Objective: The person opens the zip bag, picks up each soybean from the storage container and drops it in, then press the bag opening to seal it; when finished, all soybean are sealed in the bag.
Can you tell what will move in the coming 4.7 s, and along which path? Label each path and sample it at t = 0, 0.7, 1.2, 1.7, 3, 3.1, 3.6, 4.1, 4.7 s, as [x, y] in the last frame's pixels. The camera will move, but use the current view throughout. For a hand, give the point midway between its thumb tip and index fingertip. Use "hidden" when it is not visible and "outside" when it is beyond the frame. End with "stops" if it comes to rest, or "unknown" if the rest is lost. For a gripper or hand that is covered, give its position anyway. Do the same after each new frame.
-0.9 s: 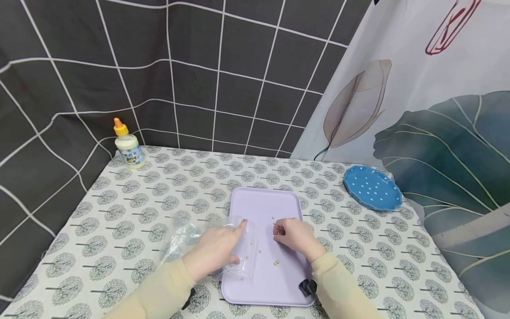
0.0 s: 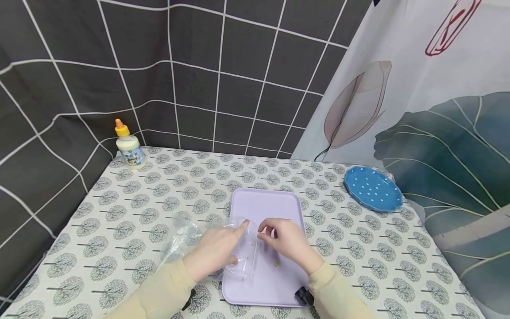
soybean: [261, 253] [261, 253] [261, 253] [261, 253] [253, 244] [252, 243] [249, 243] hidden hidden
left hand: [246, 242] [245, 243] [241, 239] [239, 238] [239, 239] [239, 239] [239, 240] [234, 238] [233, 237]
right hand: [261, 236] [257, 240] [264, 244] [265, 253] [256, 247] [255, 247] [251, 246] [257, 244] [256, 244]

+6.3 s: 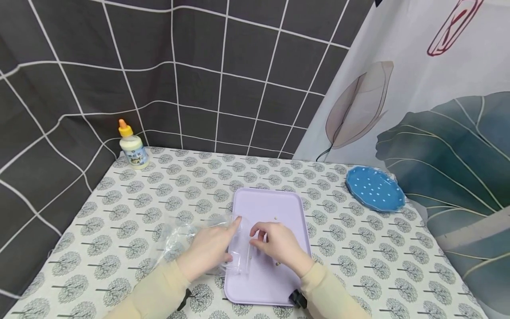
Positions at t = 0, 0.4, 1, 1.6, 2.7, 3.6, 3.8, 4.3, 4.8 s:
soybean: [249, 259] [249, 259] [249, 259] [249, 258] [244, 239] hidden hidden hidden hidden
right hand: [253, 240] [255, 242] [254, 259] [253, 259] [247, 240] [264, 241] [274, 249] [284, 265] [284, 264]

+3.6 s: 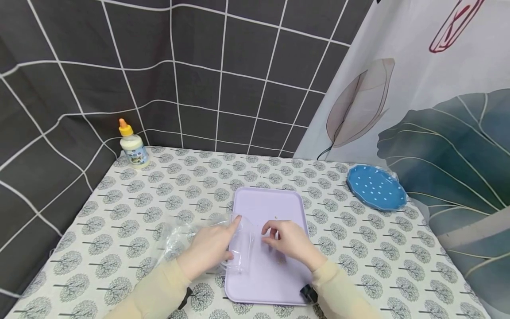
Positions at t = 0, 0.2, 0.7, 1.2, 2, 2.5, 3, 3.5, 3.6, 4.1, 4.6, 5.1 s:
soybean: hidden [278, 263] [278, 263] [279, 263] [263, 239] [252, 242] hidden hidden hidden hidden hidden hidden
right hand: [265, 240] [275, 248] [284, 264] [284, 263] [266, 243] [255, 245] [263, 246] [279, 263] [281, 265] [282, 265] [281, 262] [285, 262]

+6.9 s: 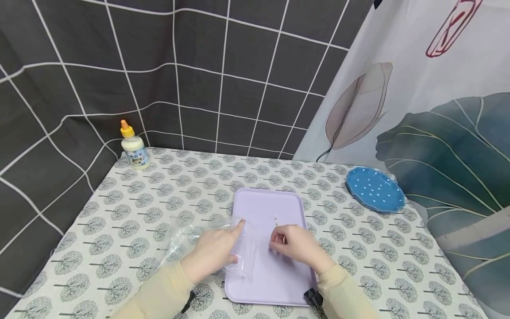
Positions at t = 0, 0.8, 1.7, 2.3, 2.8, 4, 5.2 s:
soybean: [270, 243] [259, 238] hidden hidden hidden hidden hidden
soybean: hidden hidden hidden hidden [290, 235] [254, 240] hidden
right hand: [273, 247] [262, 241] [283, 226] [292, 235] [294, 237] [257, 242] [284, 227]

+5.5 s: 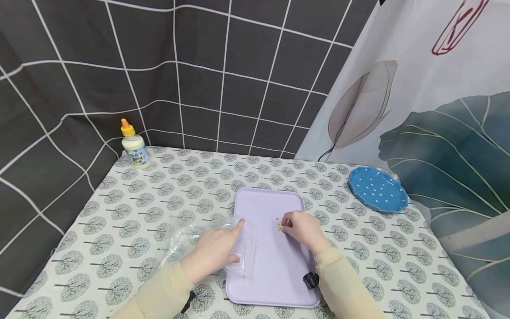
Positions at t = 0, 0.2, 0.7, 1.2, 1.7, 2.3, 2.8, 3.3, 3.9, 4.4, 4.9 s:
soybean: [281, 229] [281, 229] [282, 228] [270, 230] [257, 238] hidden hidden hidden hidden hidden hidden
soybean: [279, 230] [279, 230] [279, 230] [279, 230] [279, 230] [279, 230] [279, 230] [277, 229] [279, 226] [269, 228] [256, 237]
right hand: [285, 229] [284, 229] [285, 230] [272, 234] [260, 239] [280, 228] [285, 228] [283, 230] [284, 228] [272, 230] [259, 240]

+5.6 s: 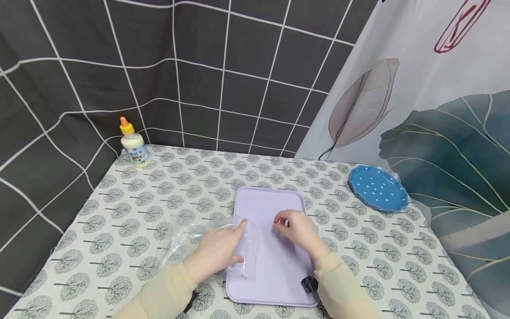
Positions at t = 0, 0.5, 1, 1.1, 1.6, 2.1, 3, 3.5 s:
soybean: [279, 224] [279, 224] [279, 224] [279, 225] [279, 224] [258, 235] hidden hidden
right hand: [277, 227] [285, 226] [283, 227] [283, 227] [281, 227] [262, 238] [273, 227] [282, 222]

